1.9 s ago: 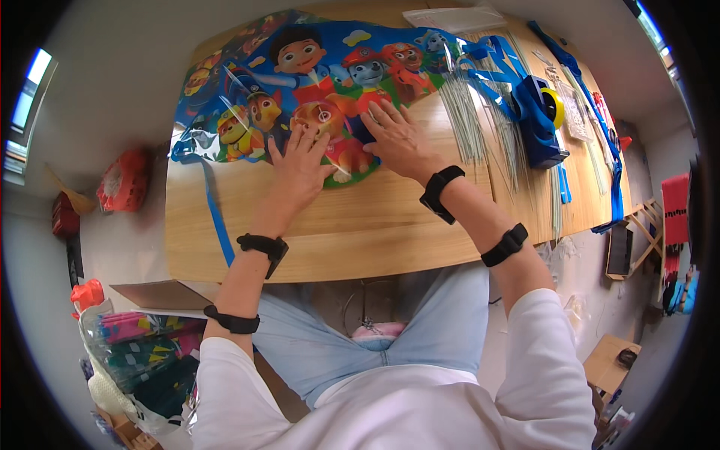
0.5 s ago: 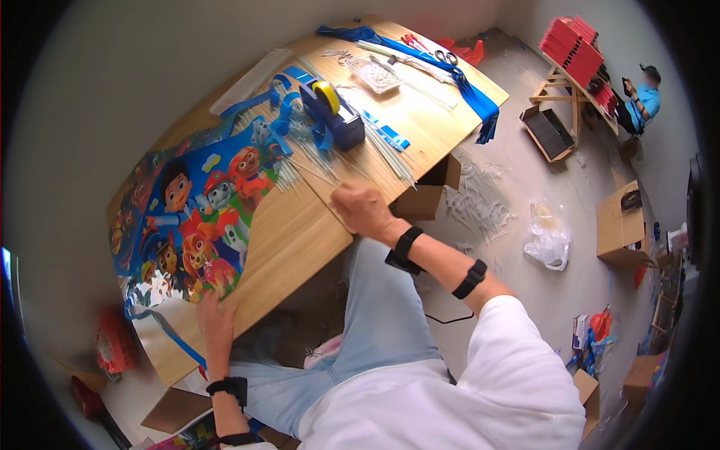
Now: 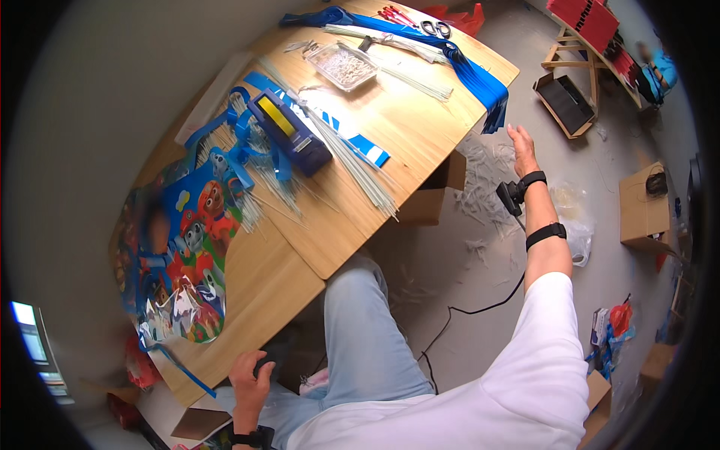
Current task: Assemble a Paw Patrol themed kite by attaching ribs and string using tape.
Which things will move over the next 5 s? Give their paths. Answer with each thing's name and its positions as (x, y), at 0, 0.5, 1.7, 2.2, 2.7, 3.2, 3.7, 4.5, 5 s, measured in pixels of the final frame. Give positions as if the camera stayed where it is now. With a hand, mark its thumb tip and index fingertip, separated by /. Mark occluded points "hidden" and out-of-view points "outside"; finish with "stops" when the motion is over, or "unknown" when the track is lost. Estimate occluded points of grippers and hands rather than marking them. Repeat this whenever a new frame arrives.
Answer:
bundle of blue ribbons: (452, 54) (452, 54) (456, 59) (437, 50) (423, 80) (417, 85) stops
blue ribbon strip: hidden hidden hidden hidden hidden (387, 120) (303, 191) (205, 336) (212, 327)
blue ribbon strip: hidden hidden hidden hidden hidden hidden (316, 214) (243, 349) (237, 346)
left hand: (270, 366)/(262, 357) (302, 351)/(295, 343) (305, 357)/(298, 348) (310, 358)/(303, 349) (306, 362)/(299, 354) (307, 348)/(304, 335) (317, 302)/(290, 284) (245, 392)/(231, 383) (196, 389)/(205, 388)
right hand: (508, 126)/(516, 126) (508, 91)/(503, 94) (497, 95)/(494, 101) (455, 75)/(455, 78) (434, 117)/(445, 126) (402, 146)/(405, 151) (300, 255)/(291, 253) (201, 322)/(205, 322) (237, 294)/(249, 305)

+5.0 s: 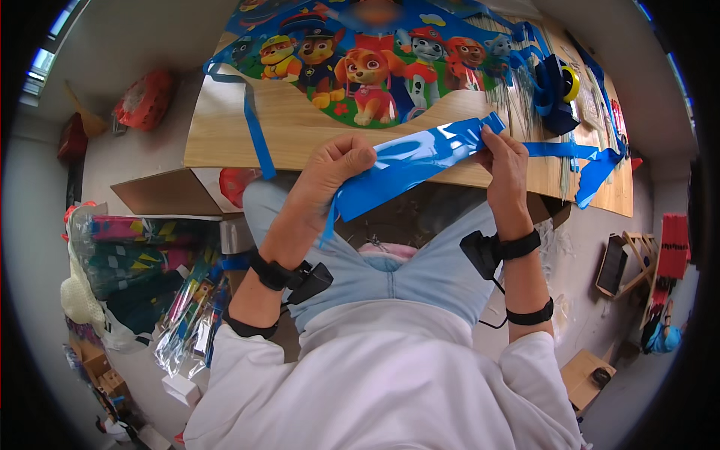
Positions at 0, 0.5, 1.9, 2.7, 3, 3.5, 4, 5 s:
blue ribbon strip: (484, 128) (553, 199) (539, 209) (512, 204) (452, 178) (392, 213) (387, 209) (344, 173)
blue ribbon strip: (411, 157) (368, 98) (373, 131) (381, 38) stops
left hand: (371, 150)/(363, 160) (206, 42)/(204, 44) outside outside (432, 138)/(453, 119) (337, 216)/(333, 215) (381, 223)/(384, 200) (334, 147)/(327, 131)
right hand: (489, 130)/(483, 146) (609, 278)/(603, 284) (551, 226)/(549, 239) (494, 226)/(501, 240) (412, 211)/(413, 218) (445, 233)/(444, 223) (393, 220)/(407, 212) (338, 180)/(333, 187)

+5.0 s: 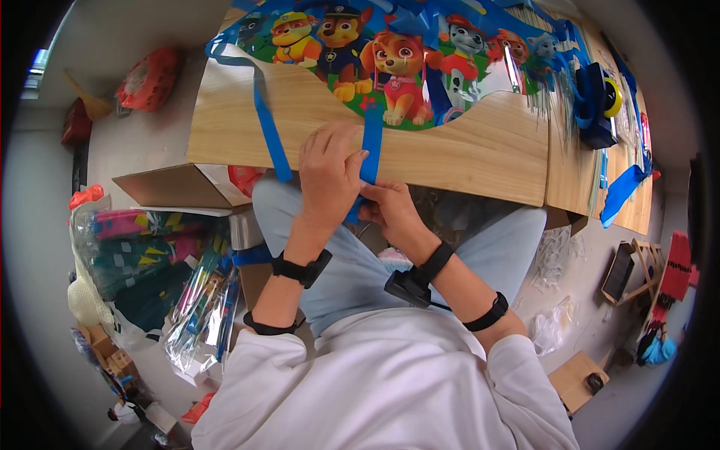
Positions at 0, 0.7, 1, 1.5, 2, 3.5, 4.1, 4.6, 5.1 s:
blue ribbon strip: (367, 178) (391, 188) (395, 191) (397, 194) (398, 198) (378, 171) (372, 167) stops
left hand: (357, 149)/(348, 129) (392, 169)/(393, 137) (395, 172)/(394, 138) (395, 180)/(394, 143) (400, 186)/(394, 147) (397, 179)/(395, 141) (384, 181)/(380, 144) stops
right hand: (359, 183)/(353, 190) (404, 182)/(410, 173) (420, 159)/(423, 123) (419, 166)/(424, 130) (418, 169)/(424, 132) (577, 133)/(586, 131) (606, 126)/(603, 128) (596, 160)/(591, 160) (596, 145)/(595, 145)

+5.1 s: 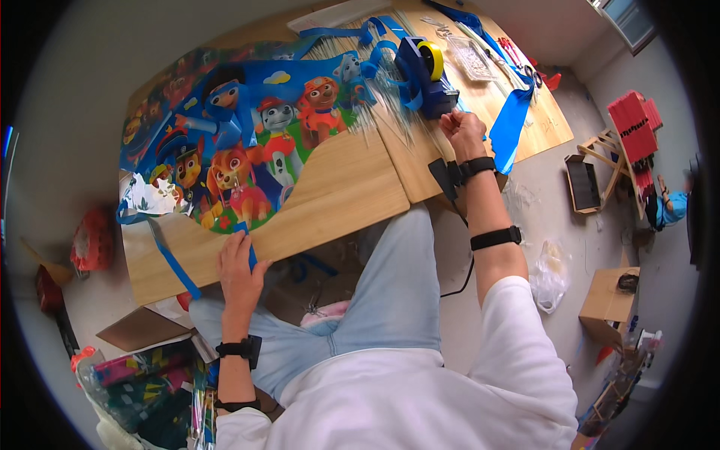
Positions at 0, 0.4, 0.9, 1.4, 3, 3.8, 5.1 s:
blue ribbon strip: (253, 259) (257, 260) (252, 244) (254, 244) (253, 234) (248, 244) (251, 257)
left hand: (266, 266)/(249, 241) (276, 261)/(257, 235) (278, 262)/(254, 238) (281, 263)/(256, 238) (280, 264)/(255, 238) (274, 261)/(253, 239) (264, 266)/(247, 241)
right hand: (455, 111)/(454, 112) (465, 129)/(463, 131) (256, 207)/(256, 201) (248, 217)/(244, 214) (242, 217)/(247, 204) (266, 191)/(275, 185) (448, 87)/(448, 93)

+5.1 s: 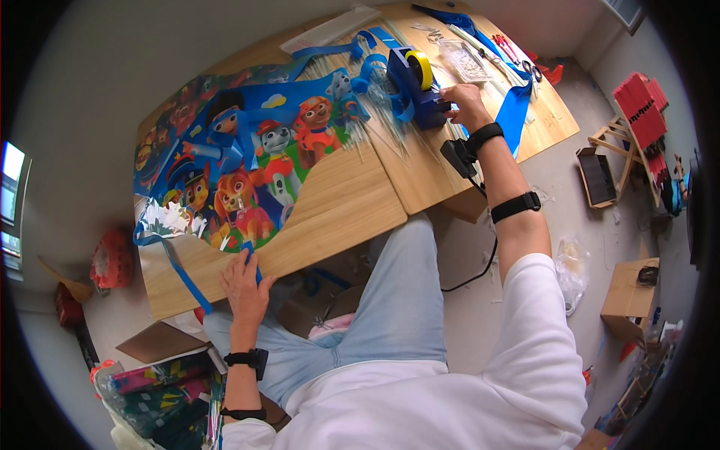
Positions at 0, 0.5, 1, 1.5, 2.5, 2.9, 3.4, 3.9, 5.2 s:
blue ribbon strip: (258, 272) (257, 273) (256, 274) (238, 266) (228, 269) (224, 258) (225, 257) (225, 260) (213, 277)
blue ribbon strip: (231, 155) (231, 155) (231, 155) (231, 155) (231, 155) (231, 155) (231, 155) (231, 155) (266, 252)
left hand: (271, 281)/(253, 258) (271, 280)/(253, 257) (271, 282)/(253, 258) (278, 277)/(257, 256) (285, 277)/(261, 256) (285, 278)/(260, 256) (284, 278)/(259, 254) (283, 279)/(260, 255) (271, 268)/(289, 260)
right hand: (438, 90)/(440, 96) (453, 122)/(449, 123) (444, 118)/(445, 121) (327, 165)/(330, 167) (260, 234)/(259, 227) (260, 233)/(259, 226) (249, 215)/(252, 201) (257, 241)/(263, 225) (318, 340)/(319, 333)

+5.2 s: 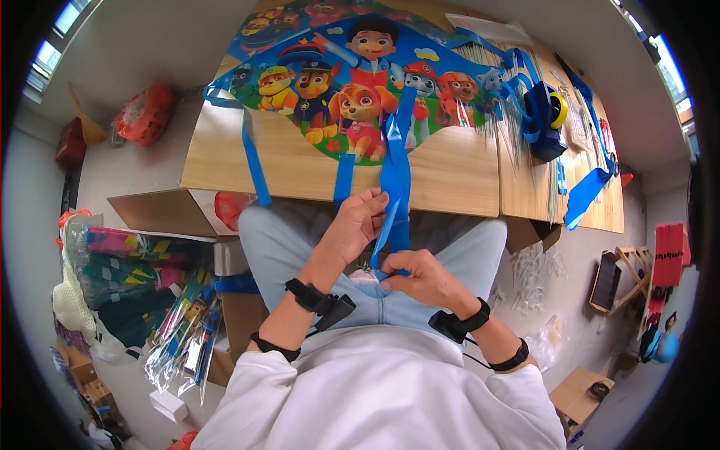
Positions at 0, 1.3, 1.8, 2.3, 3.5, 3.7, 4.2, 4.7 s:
blue ribbon strip: (395, 174) (363, 183) (370, 178) (383, 205) (373, 196) (377, 191) (377, 165) (372, 163)
left hand: (380, 191)/(394, 194) (371, 194)/(370, 167) (372, 138)/(365, 111) (371, 189)/(368, 169) (370, 216)/(373, 195) (375, 200)/(375, 182) (394, 201)/(384, 178) (389, 200)/(378, 179)
right hand: (387, 284)/(390, 277) (360, 210)/(369, 176) (372, 212)/(366, 215) (371, 233)/(366, 239) (380, 207)/(375, 181) (378, 214)/(376, 186) (354, 230)/(365, 191) (357, 235)/(360, 197)

